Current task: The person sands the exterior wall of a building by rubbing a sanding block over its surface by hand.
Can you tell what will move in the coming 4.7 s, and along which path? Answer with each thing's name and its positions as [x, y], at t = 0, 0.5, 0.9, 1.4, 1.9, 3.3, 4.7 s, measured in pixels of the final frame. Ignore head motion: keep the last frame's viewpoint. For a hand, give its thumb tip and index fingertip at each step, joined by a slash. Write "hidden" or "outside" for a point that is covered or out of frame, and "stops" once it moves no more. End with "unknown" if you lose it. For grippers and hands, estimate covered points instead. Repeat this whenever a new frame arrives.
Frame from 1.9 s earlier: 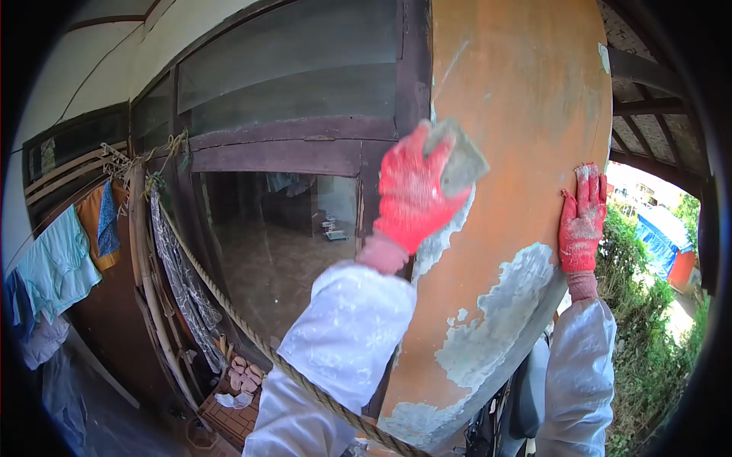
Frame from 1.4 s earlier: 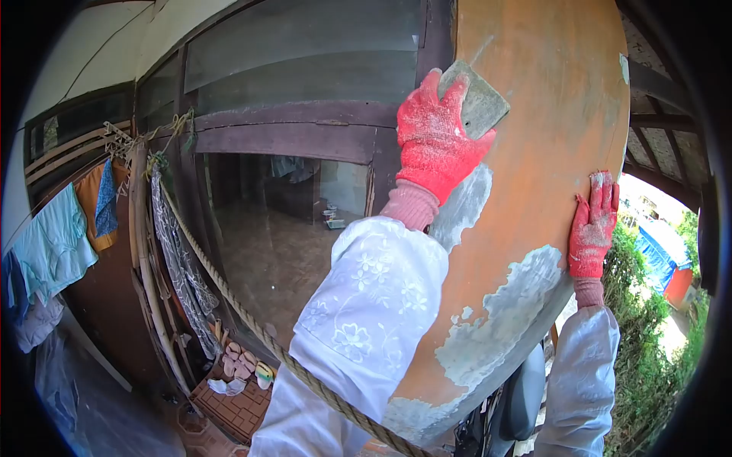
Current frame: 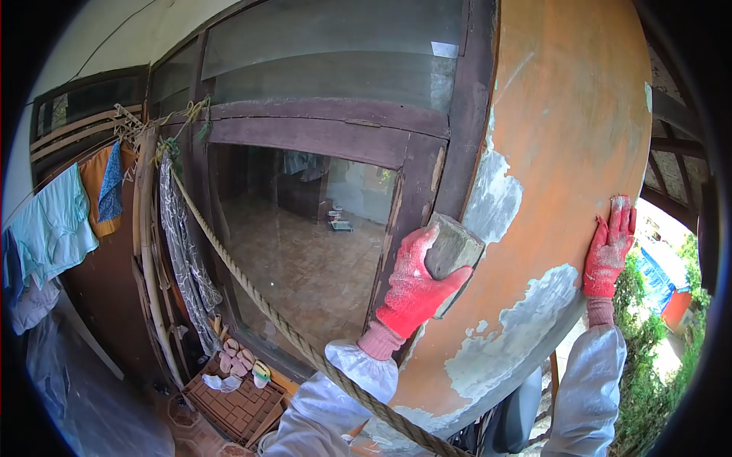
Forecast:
gray sanding block: [451, 258] [440, 288] [437, 287] [434, 294] [430, 297] [456, 215] [486, 266]
left hand: [461, 275]/[431, 228] [454, 293]/[425, 253] [447, 293]/[424, 258] [440, 303]/[420, 267] [439, 310]/[414, 271] [475, 238]/[448, 195] [485, 294]/[509, 263]

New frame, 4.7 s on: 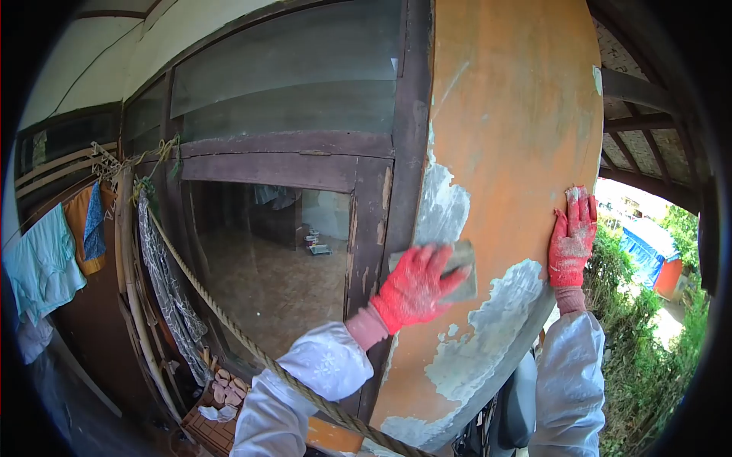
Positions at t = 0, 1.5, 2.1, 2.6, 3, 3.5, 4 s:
gray sanding block: [444, 272] [482, 207] [480, 214] [467, 178] [482, 191] [471, 294] [472, 357]
left hand: [447, 299]/[465, 266] [478, 238]/[490, 191] [474, 243]/[485, 199] [473, 205]/[472, 156] [479, 219]/[490, 172] [458, 317]/[492, 299] [461, 365]/[491, 359]
right hand: [564, 213]/[573, 188] [560, 216]/[573, 194] [564, 215]/[579, 195] [558, 275]/[574, 248] [556, 345]/[576, 324] [520, 390]/[540, 369] [495, 417]/[523, 393]

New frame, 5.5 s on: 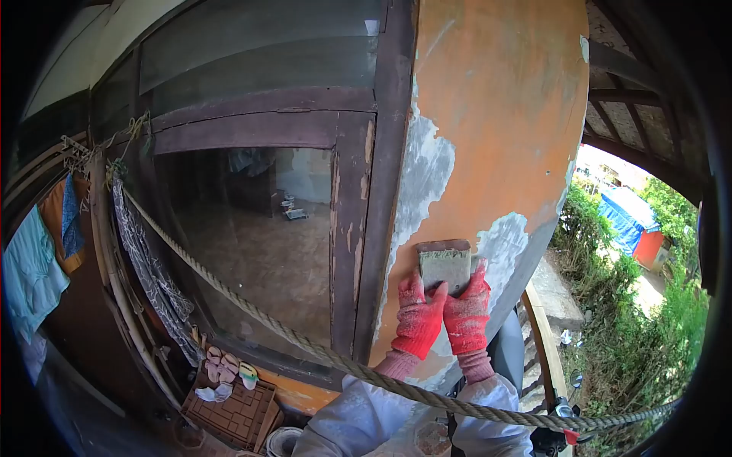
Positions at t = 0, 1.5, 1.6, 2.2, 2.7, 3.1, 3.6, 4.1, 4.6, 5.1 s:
gray sanding block: [444, 270] [461, 277] [454, 298] [451, 304] [450, 294] [448, 298] [456, 288] [475, 291] [426, 308] [396, 319]
left hand: [447, 287]/[414, 267] [458, 280]/[433, 255] [449, 302]/[428, 281] [443, 309]/[426, 286] [439, 299]/[426, 276] [441, 303]/[426, 277] [451, 296]/[435, 270] [464, 310]/[450, 288] [402, 344]/[391, 322] [391, 363]/[384, 345]
right hand: [438, 289]/[476, 261] [459, 299]/[452, 295] [450, 315]/[457, 300] [445, 322]/[446, 314] [449, 309]/[445, 303] [443, 316]/[439, 314] [453, 305]/[459, 292] [455, 305]/[496, 288] [410, 319]/[424, 292] [377, 336]/[386, 307]

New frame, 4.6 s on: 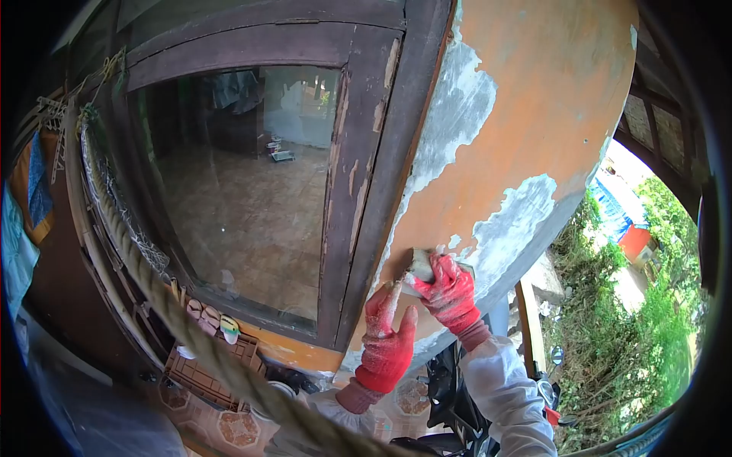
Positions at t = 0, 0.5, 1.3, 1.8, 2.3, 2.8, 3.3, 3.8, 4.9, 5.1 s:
gray sanding block: [435, 268] [401, 279] [448, 101] [413, 182] [379, 283] [410, 295] [441, 273] [505, 200] [554, 203] [471, 297]
left hand: [410, 311]/[399, 285] [396, 334]/[389, 313] [348, 369]/[337, 353] [327, 371]/[321, 355] [307, 381]/[303, 367] [345, 380]/[332, 392] [364, 378]/[360, 382] [388, 372]/[384, 376] [419, 370]/[413, 377] [412, 374]/[407, 379]
right hand: [414, 279]/[434, 250] [377, 297]/[389, 264] [438, 126]/[443, 75] [396, 212]/[404, 176] [380, 285]/[365, 275] [402, 304]/[406, 281] [434, 272]/[448, 247] [493, 225]/[508, 189] [534, 220]/[558, 194] [466, 310]/[462, 300]

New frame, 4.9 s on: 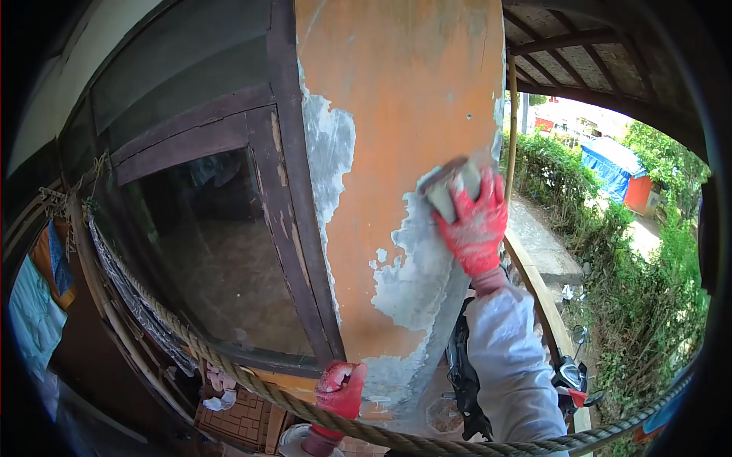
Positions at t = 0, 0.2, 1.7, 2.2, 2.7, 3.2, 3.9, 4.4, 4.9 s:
gray sanding block: [453, 190] [428, 301] hidden [418, 247] [393, 333] [379, 322] [399, 326] [414, 339] [433, 320]
left hand: [362, 372]/[358, 378] [355, 375]/[351, 380] [366, 268]/[347, 241] [362, 264]/[342, 237] [365, 311]/[336, 288] [361, 316]/[324, 295] [361, 315]/[334, 291] [361, 311]/[339, 290] [360, 306]/[343, 289]
right hand: [441, 212]/[451, 179] [430, 315]/[415, 306] [438, 210]/[462, 182] [407, 266]/[421, 237] [399, 344]/[382, 336] [381, 330]/[367, 317] [401, 335]/[385, 327] [414, 348]/[407, 337] [429, 331]/[429, 318]

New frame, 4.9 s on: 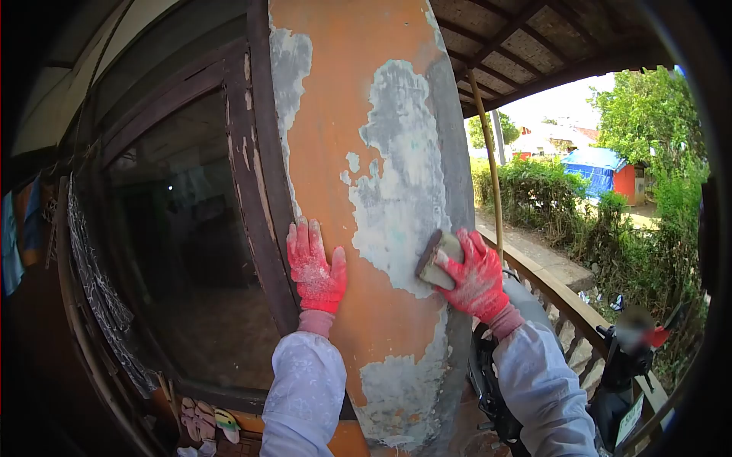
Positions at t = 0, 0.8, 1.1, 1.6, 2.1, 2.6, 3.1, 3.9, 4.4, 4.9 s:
gray sanding block: [443, 260] [451, 238] [453, 136] [461, 158] [402, 204] [381, 263] [406, 186] [386, 179] [328, 159] [316, 203]
left hand: [339, 249]/[313, 221] [335, 248]/[314, 221] [335, 249]/[314, 222] [333, 250]/[315, 223] [338, 251]/[313, 222] [410, 311]/[394, 265] [400, 216]/[404, 153] [396, 207]/[375, 158] [346, 180]/[312, 136] [331, 223]/[298, 184]
right hand: [442, 282]/[436, 254] [454, 260]/[441, 232] [442, 157]/[456, 114] [447, 180]/[466, 138] [400, 234]/[392, 191] [388, 276]/[377, 240] [449, 175]/[459, 148] [449, 174]/[464, 150] [447, 178]/[457, 151] [447, 177]/[458, 151]

